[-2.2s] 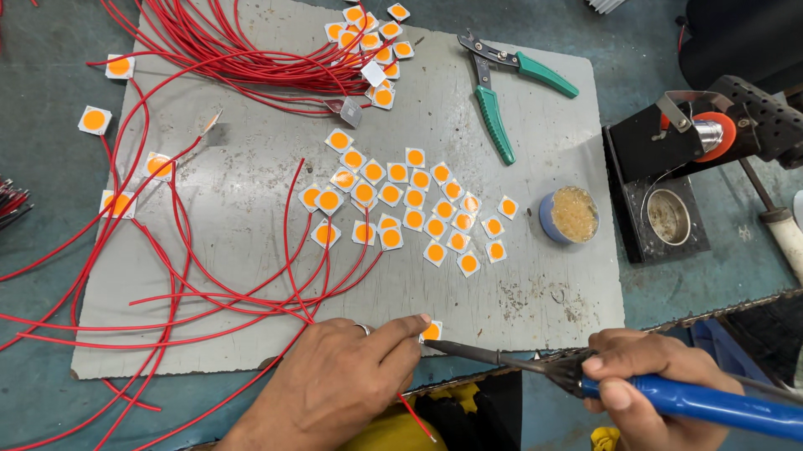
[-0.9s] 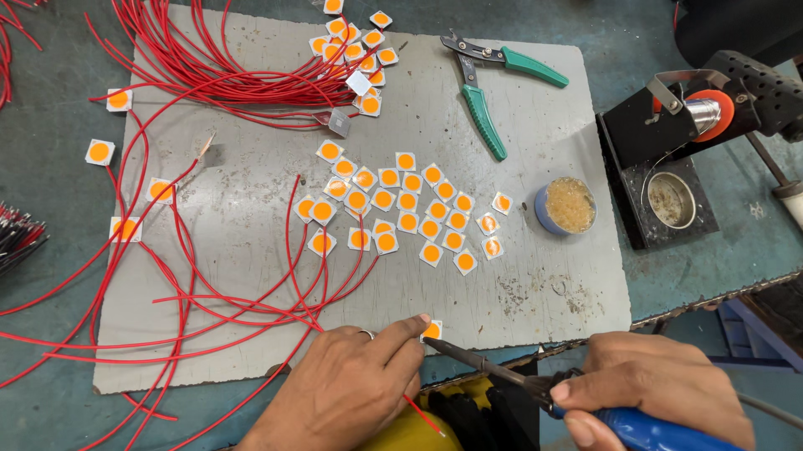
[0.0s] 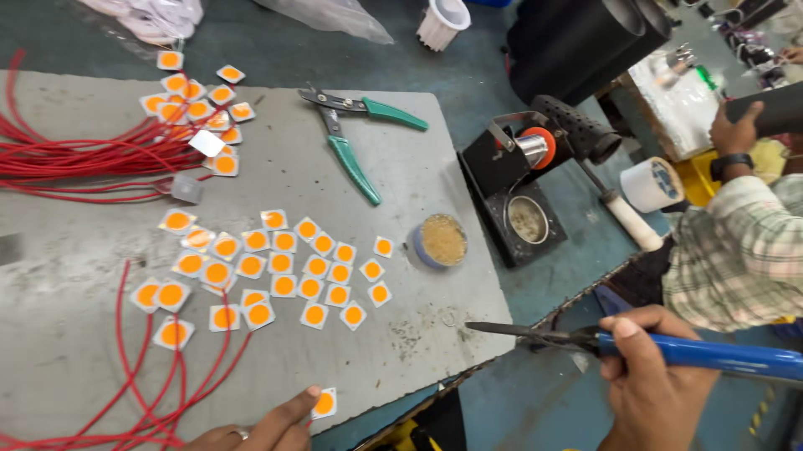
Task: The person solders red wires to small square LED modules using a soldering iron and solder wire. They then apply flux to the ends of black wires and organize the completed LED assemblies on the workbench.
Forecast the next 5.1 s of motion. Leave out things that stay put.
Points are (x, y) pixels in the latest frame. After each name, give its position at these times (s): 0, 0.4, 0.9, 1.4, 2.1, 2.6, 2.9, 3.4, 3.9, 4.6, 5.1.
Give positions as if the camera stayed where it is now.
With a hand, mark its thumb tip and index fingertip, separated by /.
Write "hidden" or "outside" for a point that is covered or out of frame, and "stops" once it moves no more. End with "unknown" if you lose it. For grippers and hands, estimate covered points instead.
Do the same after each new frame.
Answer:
blue-handled soldering iron: (627, 345) (619, 334) (598, 326) (539, 318) (522, 359) (523, 364) (533, 356) (515, 380) (521, 386) (376, 287) (400, 321)
square orange and white LED module: (324, 402) (328, 404) (333, 404) (334, 394) (328, 392) (329, 392) (328, 393) (328, 391) (326, 393) (249, 299) (249, 299)
square orange and white LED module: hidden hidden hidden hidden hidden hidden hidden hidden hidden (333, 300) (364, 362)
single red wire: hidden hidden hidden outside outside outside outside outside outside (140, 443) outside
single red wire: hidden hidden hidden hidden hidden hidden hidden hidden hidden (122, 442) outside
left hand: (291, 414)/(283, 427) (296, 427)/(283, 440) (302, 432)/(291, 443) (326, 441)/(313, 427) (326, 429)/(323, 411) (324, 431)/(326, 409) (321, 431)/(325, 403) (320, 433)/(322, 411) (325, 431)/(322, 411) (293, 394)/(276, 362) (305, 408)/(301, 382)
right hand: (625, 323)/(616, 329) (610, 311)/(600, 316) (607, 305)/(594, 311) (561, 295)/(548, 303) (534, 344)/(523, 344) (531, 351)/(523, 350) (543, 338)/(533, 344) (519, 376)/(512, 364) (525, 377)/(520, 366) (373, 328)/(360, 307) (367, 379)/(387, 338)

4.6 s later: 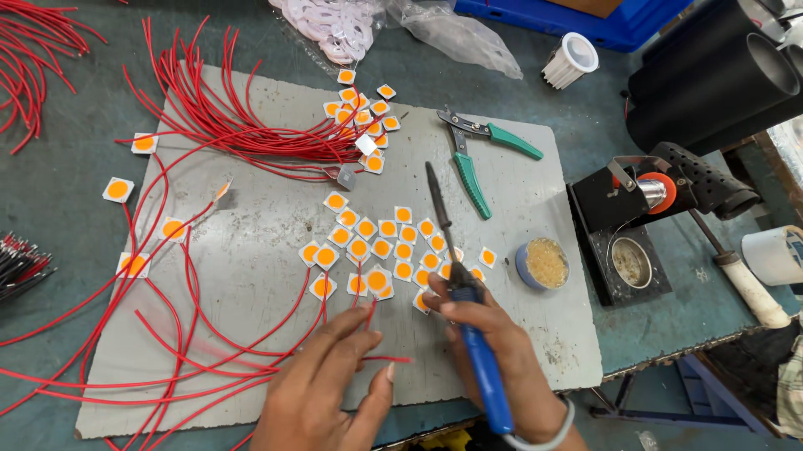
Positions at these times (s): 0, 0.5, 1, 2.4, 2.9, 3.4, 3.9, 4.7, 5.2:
blue-handled soldering iron: (467, 298) (483, 335) (459, 344) (664, 420) (672, 418) (657, 381) (649, 375) (664, 388) (631, 373)
square orange and white LED module: (425, 301) (442, 365) (420, 369) (412, 381) (417, 383) (423, 378) (433, 377) (438, 379) (442, 374)
single red wire: (295, 370) (266, 359) stops
single red wire: (251, 373) (257, 389) (258, 420) (261, 408) (267, 410) (268, 415) (274, 420) (271, 427) (273, 434)
left hand: (379, 375)/(372, 343) (390, 390)/(392, 365) (395, 413)/(391, 387) (377, 408)/(377, 392) (383, 414)/(385, 393) (393, 412)/(389, 393) (402, 412)/(394, 402) (404, 408)/(400, 402) (412, 405)/(412, 391)
right hand: (456, 336)/(451, 313) (441, 382)/(470, 348) (428, 386)/(448, 361) (677, 407)/(656, 401) (687, 403)/(666, 400) (701, 370)/(673, 371) (688, 358)/(666, 364) (701, 373)/(677, 376) (672, 360)/(648, 363)

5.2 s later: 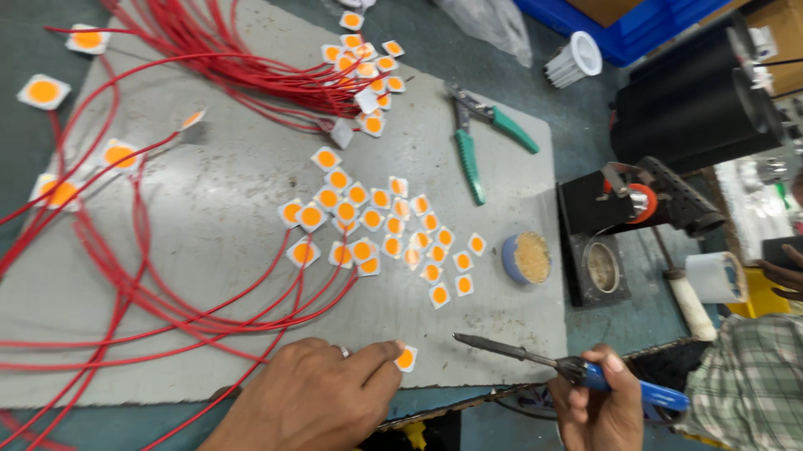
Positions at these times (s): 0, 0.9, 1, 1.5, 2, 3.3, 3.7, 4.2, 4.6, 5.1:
blue-handled soldering iron: (575, 370) (561, 405) (565, 409) (563, 407) (558, 419) (534, 425) (528, 420) (538, 403) (557, 372) (549, 348)
square orange and white LED module: (404, 357) (409, 352) (409, 353) (406, 352) (394, 355) (374, 356) (373, 354) (373, 353) (341, 265) (241, 186)
single red wire: (211, 408) (206, 411) (204, 412) (208, 406) (198, 405) (175, 408) (172, 406) (172, 402) (138, 420) (33, 358)
left hand: (369, 386)/(371, 372) (370, 389)/(382, 363) (370, 388)/(381, 364) (370, 391)/(379, 371) (352, 392)/(366, 370) (350, 402)/(346, 378) (352, 395)/(344, 380) (348, 388)/(344, 373) (327, 308)/(319, 309) (218, 222)/(200, 221)
right hand: (613, 361)/(591, 361) (587, 391)/(575, 392) (592, 392)/(579, 390) (581, 391)/(571, 387) (570, 412)/(565, 401) (527, 429)/(524, 409) (520, 417)/(518, 402) (556, 405)/(550, 386) (603, 385)/(591, 377) (556, 364)/(573, 340)

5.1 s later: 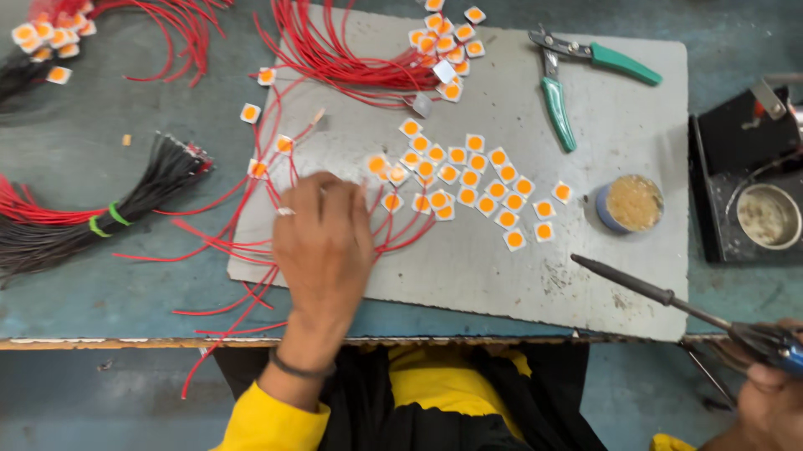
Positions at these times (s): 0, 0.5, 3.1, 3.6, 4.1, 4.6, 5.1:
blue-handled soldering iron: (740, 336) (744, 337) hidden hidden (709, 272) (771, 324) outside
square orange and white LED module: (378, 164) (385, 190) hidden hidden hidden hidden hidden
small bunch of red-wired LED modules: (266, 238) (281, 226) (264, 193) (251, 225) (190, 246) outside hidden
left hand: (362, 193)/(350, 193) (371, 283)/(334, 256) (315, 229)/(253, 201) (260, 228)/(251, 232) (187, 256)/(210, 247) outside (327, 114)/(330, 82)
right hand: (752, 357)/(784, 330) (794, 373)/(779, 362) unknown

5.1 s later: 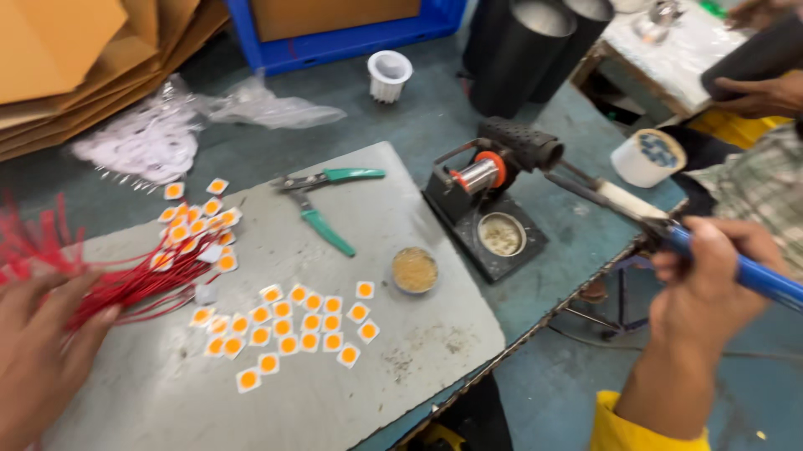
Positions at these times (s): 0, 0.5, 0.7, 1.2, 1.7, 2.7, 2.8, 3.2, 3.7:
blue-handled soldering iron: (678, 238) (577, 175) (554, 175) stops
large bundle of red-wired LED modules: (119, 286) (117, 278) (135, 267) (94, 269) outside outside outside outside (325, 302)
pile of unwired LED modules: (289, 328) (289, 328) (289, 328) (297, 308) (354, 263) (317, 246) stops
left hand: (114, 315)/(103, 283) (149, 343)/(123, 268) (165, 285)/(156, 258) (145, 258)/(131, 253) outside/(20, 288) outside outside outside/(165, 409) outside
right hand: (708, 235)/(699, 246) (602, 166)/(608, 162) (575, 204)/(569, 194) outside/(164, 382) (254, 327)/(249, 246) outside outside outside/(147, 410) (317, 312)/(295, 287)

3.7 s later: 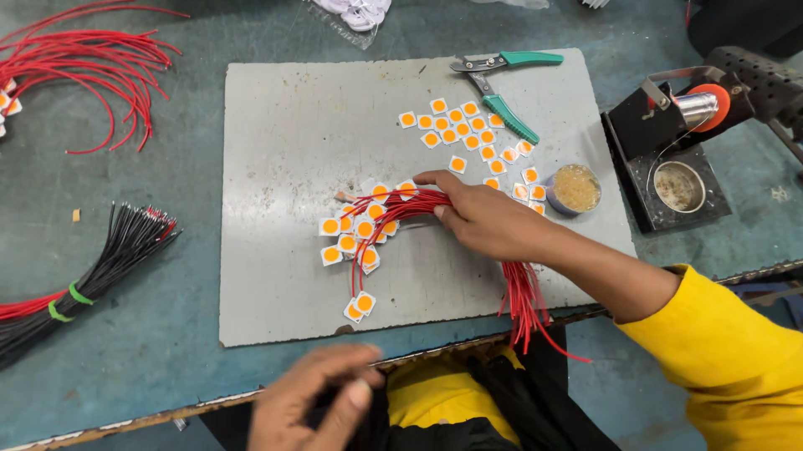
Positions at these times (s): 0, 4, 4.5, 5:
large bundle of red-wired LED modules: (445, 207) (454, 193) stops
black and red wire bundle with green ties: (75, 296) (108, 327) (277, 353) (313, 338)
left hand: (362, 383)/(366, 350) (216, 296)/(166, 271) (348, 333)/(320, 307) (371, 337)/(334, 298)
right hand: (439, 212)/(423, 184) (397, 307)/(388, 303) (304, 367)/(316, 318) (340, 332)/(344, 313)

